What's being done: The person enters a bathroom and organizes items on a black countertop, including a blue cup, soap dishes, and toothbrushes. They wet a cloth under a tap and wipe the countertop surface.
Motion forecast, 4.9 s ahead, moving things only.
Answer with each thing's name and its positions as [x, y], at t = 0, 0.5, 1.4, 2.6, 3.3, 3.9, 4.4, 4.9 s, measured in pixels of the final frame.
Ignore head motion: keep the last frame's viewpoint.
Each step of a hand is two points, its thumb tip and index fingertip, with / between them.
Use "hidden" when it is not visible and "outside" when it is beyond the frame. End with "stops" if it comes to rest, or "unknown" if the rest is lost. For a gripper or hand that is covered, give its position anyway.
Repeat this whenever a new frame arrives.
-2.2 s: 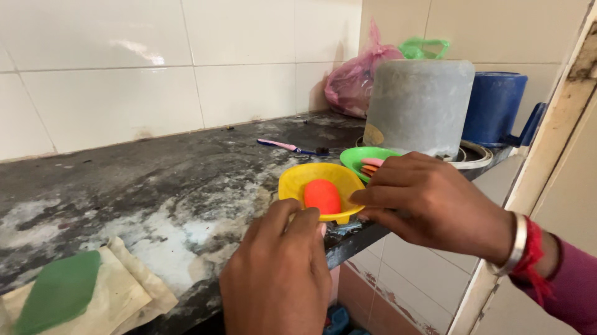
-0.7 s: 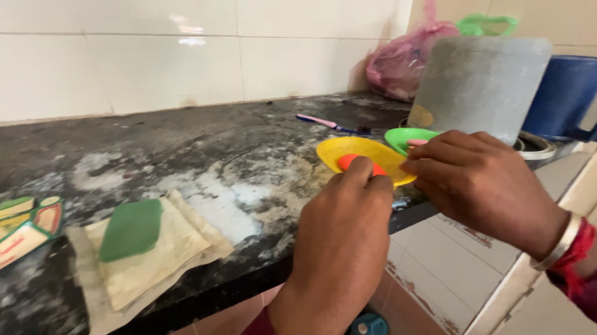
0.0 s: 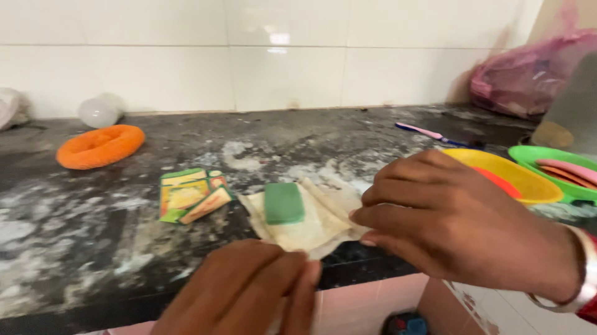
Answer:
green soap bar on paper wrapper: [286, 205] [281, 225] [403, 201] hidden hidden hidden hidden hidden
orange mesh scrubber: [101, 146] [101, 146] [101, 146] [101, 146] [132, 146] [139, 149] [148, 121] [138, 134]
left hand: [316, 266]/[302, 262] [190, 273]/[182, 269] [443, 287]/[422, 263] outside outside outside outside unknown
right hand: [377, 247]/[361, 222] [347, 260]/[330, 245] [461, 236]/[471, 231] [42, 233]/[19, 208] [32, 204]/outside [45, 190]/[23, 161] outside outside

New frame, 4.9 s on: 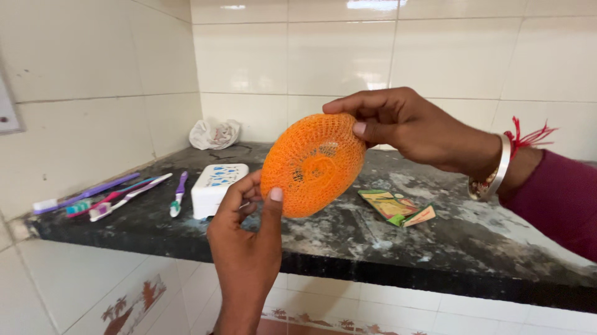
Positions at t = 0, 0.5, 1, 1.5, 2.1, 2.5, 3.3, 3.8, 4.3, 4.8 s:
orange mesh scrubber: [312, 165] [252, 164] [136, 294] outside outside outside outside outside outside outside
left hand: [277, 189]/[266, 174] [185, 219]/[165, 192] outside unknown
right hand: [353, 128]/[324, 111] [267, 143]/[246, 113] outside outside unknown

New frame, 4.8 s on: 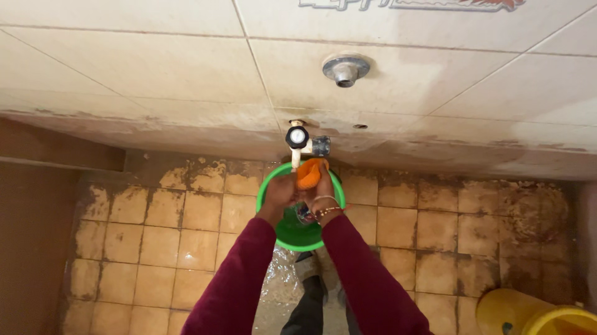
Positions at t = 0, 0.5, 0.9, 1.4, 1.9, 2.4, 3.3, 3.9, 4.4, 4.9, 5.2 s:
orange mesh scrubber: [309, 174] [309, 174] [310, 175] [306, 177] [309, 171] [300, 185] [342, 189] [413, 202] [427, 201] [465, 181] [477, 181]
left hand: [295, 171]/[300, 182] [311, 150]/[310, 123] [322, 154]/[300, 123] [323, 153]/[302, 123] [319, 149]/[305, 122] [308, 154]/[316, 127] [316, 147]/[300, 128] [352, 201]/[338, 192] [399, 182]/[398, 174] [429, 169]/[427, 151] [441, 180]/[446, 157]
right hand: [324, 158]/[302, 161] [325, 158]/[306, 162] [317, 159]/[307, 163] [321, 152]/[297, 165] [294, 164]/[298, 170] [295, 178]/[300, 158] [339, 180]/[334, 182] [417, 198]/[409, 192] [461, 210]/[461, 198] [501, 209]/[517, 181] [509, 210]/[518, 185]

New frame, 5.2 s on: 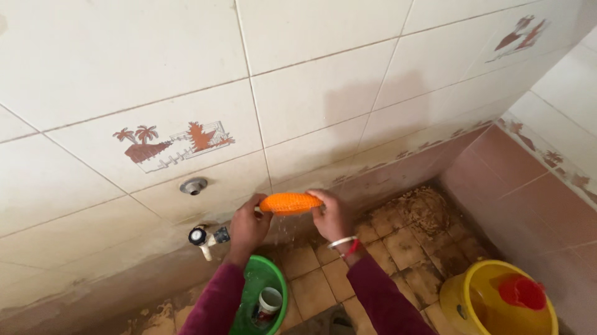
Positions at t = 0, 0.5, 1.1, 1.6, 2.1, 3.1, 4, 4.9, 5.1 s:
orange mesh scrubber: [290, 203] [315, 208] [403, 200] outside outside hidden hidden hidden hidden
left hand: [271, 211]/[267, 199] [295, 208]/[292, 196] [374, 199]/[374, 185] [543, 203]/[553, 188] outside unknown
right hand: [315, 209]/[310, 194] [334, 213]/[337, 199] [417, 215]/[420, 201] outside outside unknown

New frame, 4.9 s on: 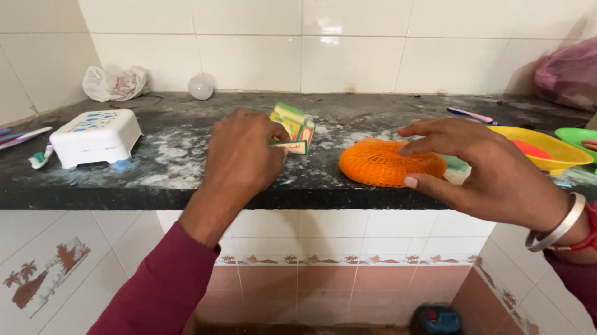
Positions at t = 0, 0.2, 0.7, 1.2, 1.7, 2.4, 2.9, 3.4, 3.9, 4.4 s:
flattened green and yellow soap carton: [293, 128] [280, 125] [252, 122] [340, 186] [523, 200] outside outside hidden hidden hidden
left hand: [280, 151]/[283, 140] [272, 150]/[271, 141] [240, 159]/[240, 150] [319, 233]/[318, 223] [482, 240]/[493, 225] outside outside outside outside [168, 110]/[135, 87]
right hand: [410, 186]/[405, 155] [400, 191]/[395, 159] [357, 186]/[354, 158] [367, 223]/[364, 197] [563, 238]/[571, 227] outside outside outside outside [206, 96]/[204, 63]

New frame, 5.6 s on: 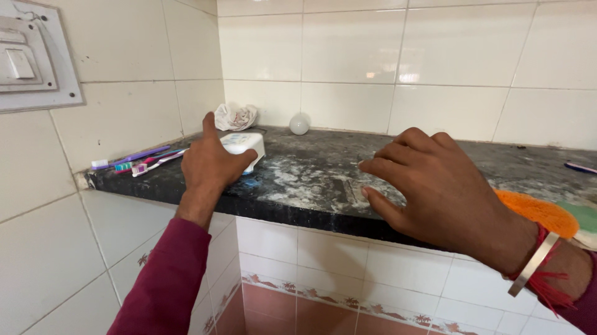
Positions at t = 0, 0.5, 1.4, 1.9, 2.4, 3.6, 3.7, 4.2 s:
orange mesh scrubber: [536, 212] [536, 212] [520, 222] [525, 226] [521, 226] [495, 207] stops
white soap box with blue pattern: [243, 151] [347, 170] [431, 204] [430, 205] [425, 204] [429, 202] [427, 197] [423, 189]
left hand: [253, 157]/[207, 115] [329, 173]/[302, 106] [396, 211]/[398, 135] [400, 214]/[404, 141] [394, 214]/[406, 149] [403, 220]/[406, 175] [401, 214]/[400, 178] [416, 211]/[395, 177]
right hand: [370, 197]/[364, 169] [431, 184]/[426, 158] [531, 243]/[505, 213] [534, 250]/[506, 215] [529, 247]/[505, 218] [461, 237]/[454, 194] [458, 229]/[452, 189] [457, 194]/[458, 181]

